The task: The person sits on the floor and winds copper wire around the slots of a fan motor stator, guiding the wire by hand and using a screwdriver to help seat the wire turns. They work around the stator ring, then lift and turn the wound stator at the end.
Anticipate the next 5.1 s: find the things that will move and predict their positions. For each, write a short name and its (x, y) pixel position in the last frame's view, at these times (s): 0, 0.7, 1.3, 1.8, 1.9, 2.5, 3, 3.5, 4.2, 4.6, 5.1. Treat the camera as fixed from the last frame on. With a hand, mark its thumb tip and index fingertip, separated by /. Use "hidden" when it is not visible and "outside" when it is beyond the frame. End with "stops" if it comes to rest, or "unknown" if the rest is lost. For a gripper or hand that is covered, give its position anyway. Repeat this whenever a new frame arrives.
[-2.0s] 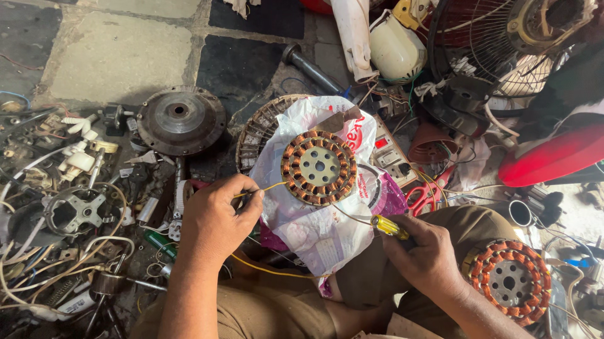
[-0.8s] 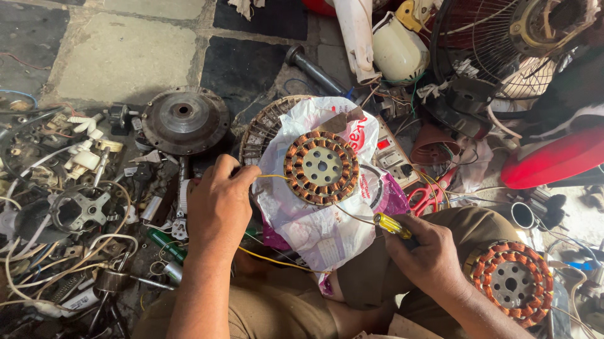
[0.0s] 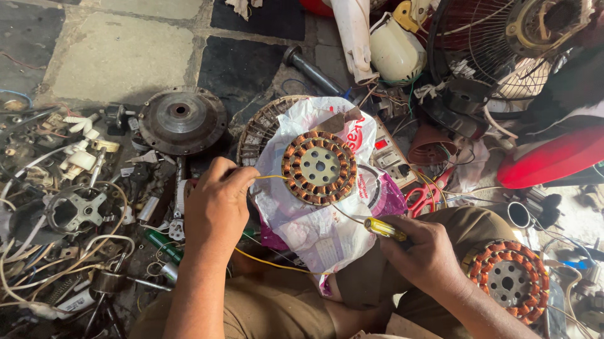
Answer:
yellow-handled screwdriver: (377, 226) (384, 209) (375, 205) (373, 208) (372, 207) (372, 207) (385, 203) stops
right hand: (384, 242)/(381, 221) (391, 228)/(390, 206) (379, 222)/(378, 208) (376, 224)/(375, 211) (377, 223)/(375, 211) (376, 223)/(375, 211) (387, 219)/(387, 203) stops

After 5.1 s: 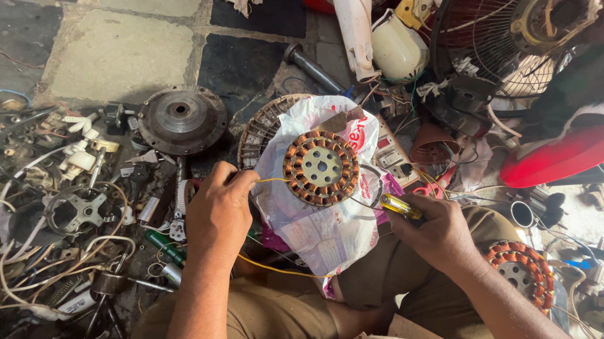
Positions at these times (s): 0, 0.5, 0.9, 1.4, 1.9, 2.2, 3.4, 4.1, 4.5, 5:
yellow-handled screwdriver: (392, 203) (392, 204) (414, 210) (334, 296) (379, 302) (422, 308) (340, 195) (379, 165) (394, 154) (416, 95)
yellow wire: (245, 260) (245, 260) (245, 260) (407, 291) (311, 324) (299, 337) (280, 236) (283, 236) stops
left hand: (249, 185)/(255, 178) (247, 185)/(254, 179) (229, 181)/(226, 176) (305, 293)/(267, 266) (289, 303)/(252, 282) (237, 310)/(245, 308) (240, 180)/(251, 175) (244, 180)/(251, 175) stops
right hand: (393, 219)/(395, 203) (391, 221)/(394, 201) (406, 225)/(400, 216) (339, 315)/(334, 293) (379, 316)/(372, 302) (418, 327)/(404, 311) (305, 209)/(334, 163) (381, 174)/(400, 162) (379, 180)/(398, 172) (399, 109)/(416, 102)

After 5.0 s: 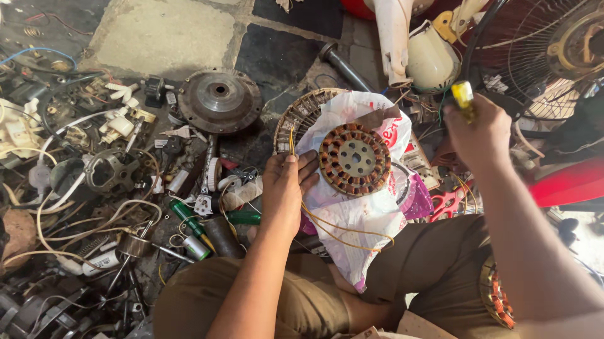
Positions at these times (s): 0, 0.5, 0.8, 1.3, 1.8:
copper-wound fan stator: (355, 159) (354, 159) (354, 158) (357, 154) (380, 152)
yellow-handled screwdriver: (462, 97) (340, 200) (331, 200) (344, 191) (412, 187)
yellow wire: (316, 220) (315, 220) (314, 219) (321, 238) (321, 238)
left hand: (290, 156)/(295, 155) (291, 157)/(296, 157) (290, 157)/(295, 157) (289, 159)/(282, 145) (361, 152)/(371, 146)
right hand: (444, 109)/(460, 104) (344, 211)/(339, 170) (340, 209)/(334, 169) (347, 202)/(343, 163) (406, 198)/(395, 163)

